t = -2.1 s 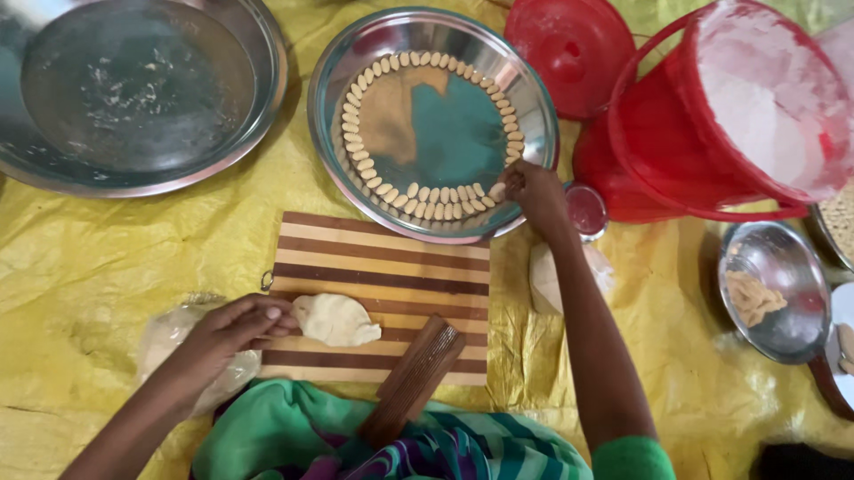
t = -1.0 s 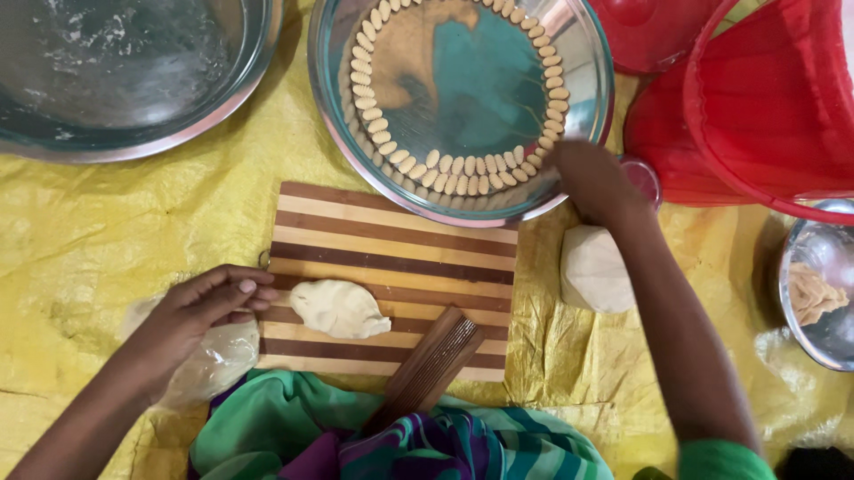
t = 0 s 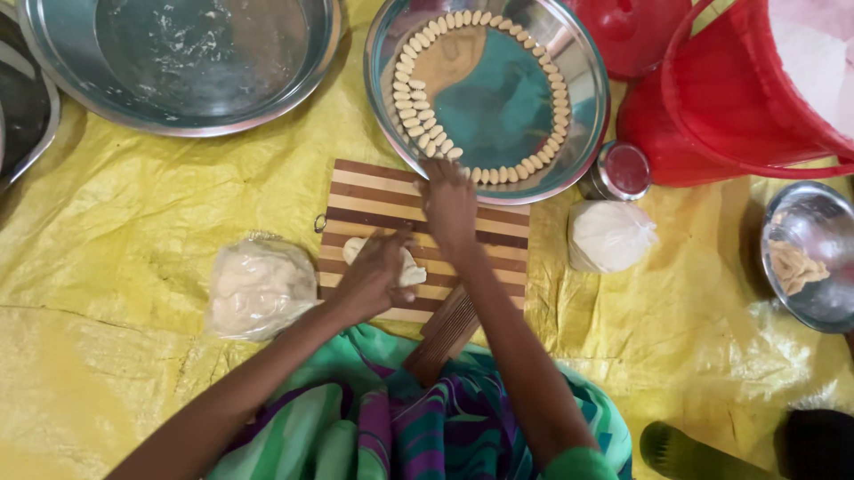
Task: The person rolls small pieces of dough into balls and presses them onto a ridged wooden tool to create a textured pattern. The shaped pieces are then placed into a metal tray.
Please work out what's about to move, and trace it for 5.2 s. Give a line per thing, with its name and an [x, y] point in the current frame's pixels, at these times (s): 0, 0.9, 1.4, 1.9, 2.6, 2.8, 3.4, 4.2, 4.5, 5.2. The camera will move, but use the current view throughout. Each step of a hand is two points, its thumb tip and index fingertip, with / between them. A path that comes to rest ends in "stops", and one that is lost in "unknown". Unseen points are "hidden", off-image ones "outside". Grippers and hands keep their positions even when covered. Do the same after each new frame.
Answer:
round steel tray of shaped dough pieces: [486, 88] [537, 89] stops
oval lump of dough: [379, 261] [389, 254] [379, 255] [379, 249] [381, 247] [382, 248] [383, 247] [380, 248] [409, 261] [409, 261]
small dough piece: hidden hidden hidden hidden hidden hidden [436, 253] [482, 222] [459, 254] hidden
left hand: [416, 293]/[408, 224] [424, 279]/[428, 260] [410, 287]/[411, 267] [416, 265]/[409, 254] [418, 258]/[412, 256] [416, 256]/[412, 254] [416, 254]/[411, 258] [421, 261]/[412, 258] [445, 227]/[439, 201] [520, 387]/[499, 267]
right hand: [420, 186]/[422, 168] [431, 267]/[425, 255] [434, 271]/[427, 260] [433, 273]/[424, 244] [441, 260]/[431, 241] [426, 270]/[421, 247] [432, 258]/[429, 247] [485, 226]/[478, 218] [471, 263]/[476, 246] outside/[499, 340]

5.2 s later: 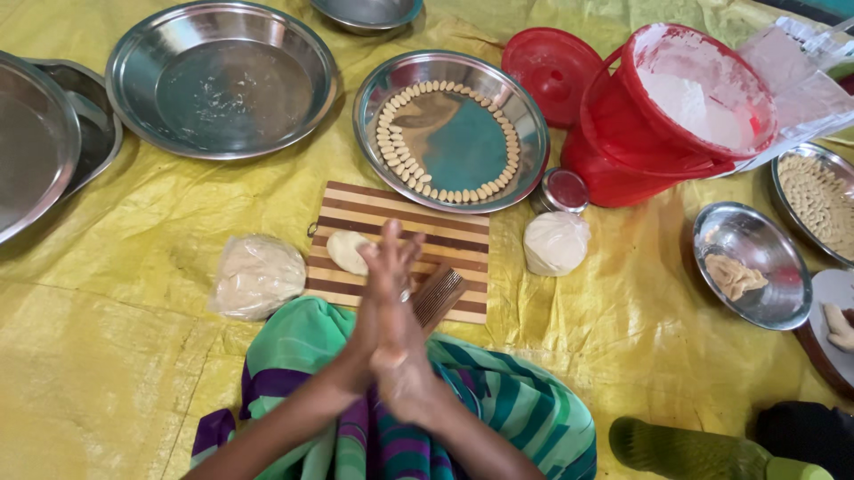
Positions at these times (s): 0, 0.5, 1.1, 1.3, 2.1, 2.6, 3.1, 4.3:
ridged wooden tool: [431, 304] [431, 304] [431, 304] [431, 304] [431, 304] [410, 323] [417, 325] [414, 334]
small dough piece: hidden hidden hidden hidden hidden hidden [442, 268] [415, 310]
left hand: [408, 291]/[400, 221] [366, 263]/[392, 219] [394, 254]/[413, 217] [411, 253]/[408, 216] [368, 233]/[343, 192] [395, 344]/[386, 337] [409, 352]/[408, 355] [410, 364]/[406, 366]
right hand: [399, 340]/[383, 243] [447, 315]/[437, 240] [462, 290]/[454, 235] [481, 282]/[432, 232] [409, 277]/[376, 271] [418, 274]/[408, 268] [445, 259]/[434, 264] [413, 320]/[426, 301]

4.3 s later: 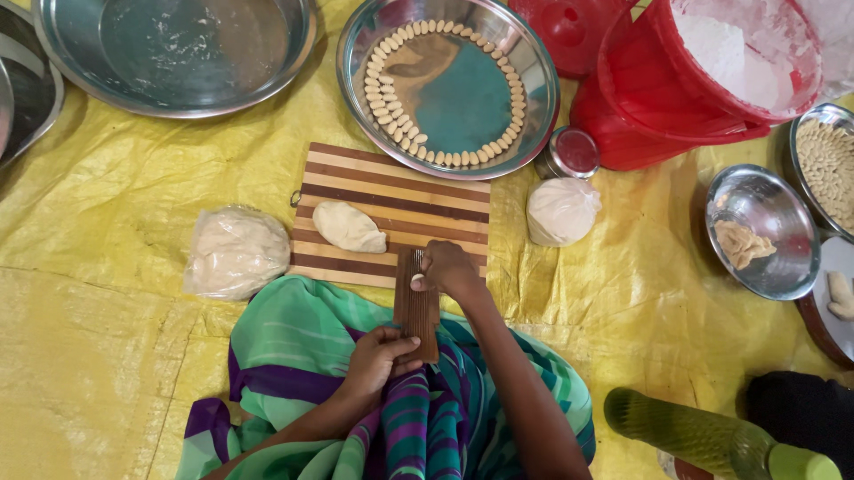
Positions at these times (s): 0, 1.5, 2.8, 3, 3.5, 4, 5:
ridged wooden tool: [416, 305] [416, 305] [395, 258] stops
small dough piece: [418, 280] [422, 246] [424, 134] [424, 136] [413, 138] stops
left hand: [412, 338]/[407, 338] [409, 346]/[404, 342] [318, 271]/[325, 271] [316, 271]/[324, 271] [316, 272]/[324, 272] [372, 249]/[383, 221] [379, 236]/[381, 199]
right hand: [415, 290]/[429, 271] [420, 256]/[426, 246] [438, 160]/[439, 149] [437, 159]/[437, 148] [435, 153]/[432, 133] [389, 264]/[377, 243] [385, 240]/[372, 214]

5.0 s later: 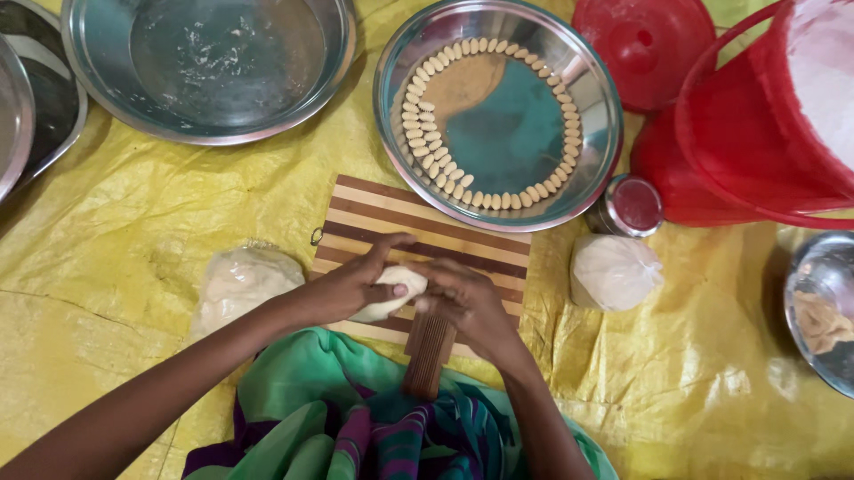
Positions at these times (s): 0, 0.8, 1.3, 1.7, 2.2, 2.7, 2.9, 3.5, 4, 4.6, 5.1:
oval lump of dough: [390, 291] [386, 287] [385, 288] [383, 262] [358, 276] stops
small dough piece: hidden hidden [420, 287] [452, 260] [476, 255] [430, 258] [426, 269] [421, 277] [331, 208] [320, 203] [363, 234]
left hand: [412, 288]/[416, 237] [411, 285]/[411, 292] [413, 291]/[411, 298] [402, 260]/[408, 265] [362, 291]/[353, 264] [401, 261]/[407, 247] [422, 273]/[428, 262] [412, 282]/[417, 245] [331, 206]/[346, 200] [317, 200]/[331, 190] [362, 241]/[369, 195]
right hand: [418, 295]/[406, 265] [406, 302]/[408, 273] [423, 288]/[419, 275] [454, 266]/[451, 251] [476, 260]/[477, 250] [448, 267]/[437, 259] [426, 278]/[435, 267] [427, 280]/[428, 271] [420, 276]/[411, 270] [364, 310]/[352, 293] [377, 302]/[362, 280]

